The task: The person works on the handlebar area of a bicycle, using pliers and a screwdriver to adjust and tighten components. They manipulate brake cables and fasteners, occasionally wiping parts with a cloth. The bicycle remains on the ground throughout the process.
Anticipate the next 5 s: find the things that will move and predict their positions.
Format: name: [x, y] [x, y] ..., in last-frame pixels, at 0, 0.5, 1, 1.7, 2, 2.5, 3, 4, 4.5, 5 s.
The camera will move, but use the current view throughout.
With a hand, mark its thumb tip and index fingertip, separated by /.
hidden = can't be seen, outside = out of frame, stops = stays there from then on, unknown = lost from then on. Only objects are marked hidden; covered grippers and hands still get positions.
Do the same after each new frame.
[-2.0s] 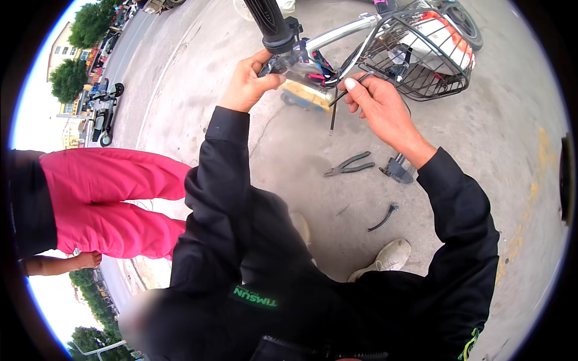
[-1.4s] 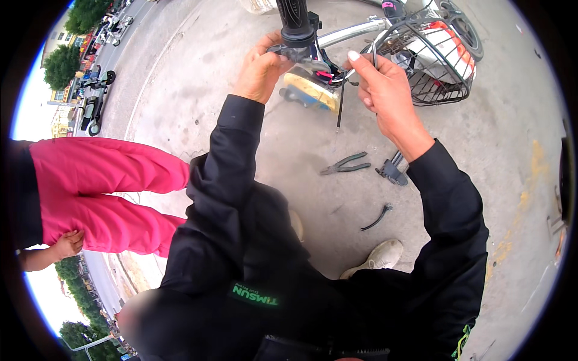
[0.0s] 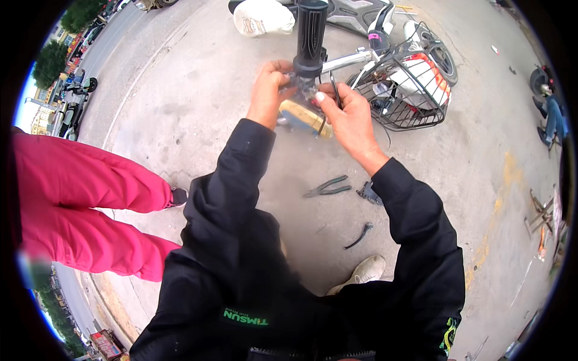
metal hex key: [335, 90] [342, 81] [363, 189] [319, 91] [316, 119] [316, 128] [327, 102] [338, 89] [342, 84] [333, 78]
left hand: [283, 78]/[290, 65] [281, 82]/[289, 68] [287, 71]/[300, 65] [283, 50]/[294, 65] [285, 49]/[296, 66] [286, 49]/[296, 67] [283, 54]/[301, 71] [313, 99]/[312, 75] [314, 95]/[312, 76] [307, 98]/[307, 78]
right hand: [320, 95]/[319, 93] [326, 84]/[327, 83] [361, 184]/[364, 182] [327, 89]/[312, 97] [323, 90]/[310, 100] [315, 88]/[305, 101] [326, 116]/[329, 105] [362, 91]/[365, 88] [359, 86]/[362, 91] [336, 72]/[355, 85]

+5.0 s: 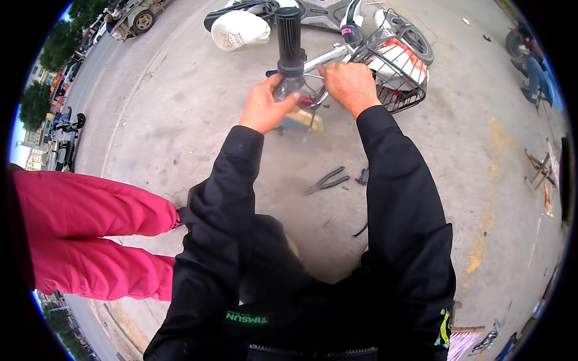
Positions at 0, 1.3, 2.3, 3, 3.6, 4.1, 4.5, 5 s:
right hand: [317, 70]/[337, 80] [320, 81]/[322, 83] [319, 76]/[335, 86] [316, 82]/[334, 88] [324, 77]/[341, 85] [322, 78]/[340, 87] [321, 81]/[337, 87] [320, 80]/[335, 85]

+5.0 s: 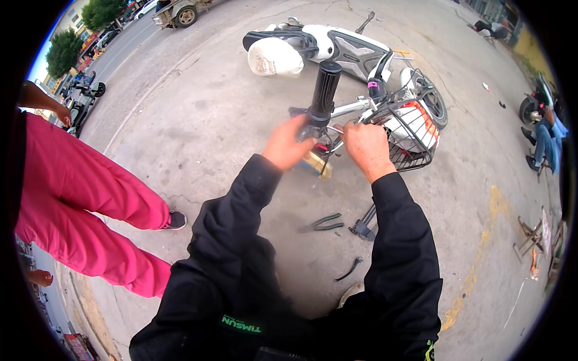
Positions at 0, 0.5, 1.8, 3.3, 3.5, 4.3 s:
metal hex key: [336, 130] [334, 128] [363, 135] [417, 202] [411, 202] [404, 203]
broken brake lever housing: [310, 133] [307, 131] [279, 137] hidden [311, 174] hidden
left hand: [312, 139]/[313, 121] [312, 143]/[316, 125] [289, 155]/[303, 135] [335, 225]/[339, 213] [330, 225]/[330, 217] [337, 216]/[356, 207]
right hand: [340, 130]/[352, 137] [339, 119]/[353, 133] [367, 131]/[377, 141] [421, 204]/[427, 208] [415, 207]/[420, 209] [408, 206]/[417, 208]

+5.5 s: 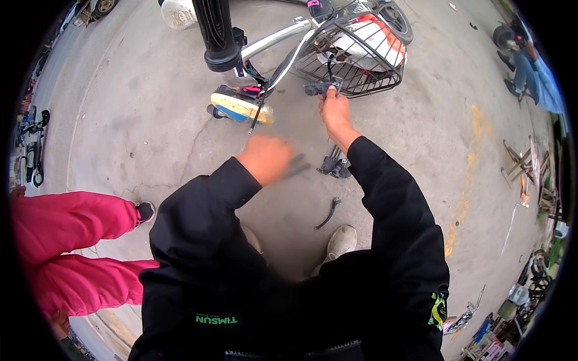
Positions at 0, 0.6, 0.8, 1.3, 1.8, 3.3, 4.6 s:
metal hex key: hidden [375, 116] [366, 125] hidden hidden [350, 138] [349, 139]
black brake lever assembly: [322, 88] [346, 96] [347, 99] [337, 93] [341, 93] [330, 97] [326, 110]
left hand: [281, 163]/[280, 152] [306, 103]/[296, 95] [303, 103]/[297, 90] [307, 104]/[300, 94] [303, 99]/[288, 94] [292, 88]/[283, 99] [298, 91]/[286, 103]
right hand: [328, 86]/[319, 100] [360, 103]/[336, 120] [356, 108]/[334, 123] [356, 94]/[335, 117] [355, 95]/[332, 117] [342, 103]/[318, 118] [341, 112]/[321, 133]

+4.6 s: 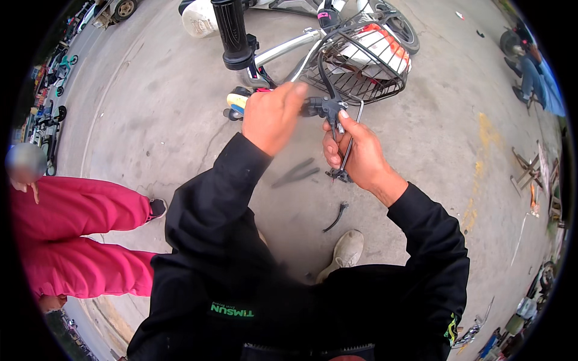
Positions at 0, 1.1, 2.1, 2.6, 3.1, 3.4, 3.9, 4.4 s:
metal hex key: [352, 135] [365, 135] [354, 135] [355, 129] [347, 143] [332, 148] hidden hidden
black brake lever assembly: [331, 108] [335, 98] [328, 95] [335, 86] [340, 113] [328, 119] [330, 128] [345, 122]
left hand: [306, 91]/[296, 101] [319, 105]/[313, 96] [308, 90]/[296, 107] [313, 82]/[302, 84] [324, 112]/[319, 107] [314, 124]/[309, 120] [320, 118]/[304, 115] [347, 111]/[327, 112]
right hand: [344, 110]/[327, 130] [359, 109]/[347, 125] [348, 105]/[334, 123] [352, 95]/[338, 111] [351, 130]/[331, 135] [344, 129]/[322, 130] [340, 137]/[323, 140] [353, 129]/[340, 136]

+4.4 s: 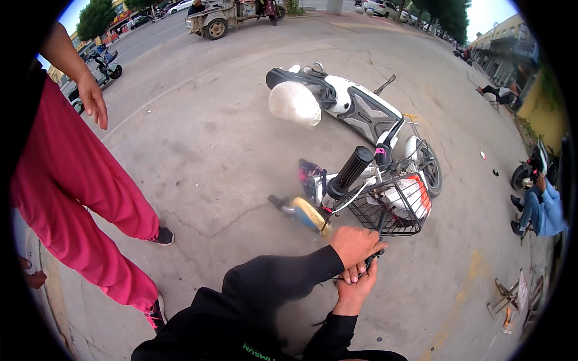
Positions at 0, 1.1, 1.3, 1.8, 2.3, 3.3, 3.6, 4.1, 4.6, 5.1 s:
metal hex key: hidden hidden hidden [356, 263] [358, 264] [367, 264] [368, 265] [372, 265] [374, 267] [369, 263]
black brake lever assembly: [375, 253] [363, 245] [361, 244] [360, 248] [360, 252] stops
left hand: [382, 247]/[367, 242] [356, 245]/[356, 238] [360, 239]/[352, 237] [356, 240]/[353, 236] [356, 241]/[347, 239] [359, 237]/[344, 241] [360, 236]/[346, 240] [359, 233]/[346, 244] [362, 231]/[350, 245] [362, 242]/[349, 247]
right hand: [376, 258]/[368, 261] [364, 254]/[355, 253] [362, 253]/[353, 253] [360, 257]/[350, 256] [360, 258]/[351, 257] [365, 258]/[350, 258] [367, 260]/[353, 259] [370, 260]/[356, 261] [373, 261]/[360, 261] [367, 260]/[355, 259]

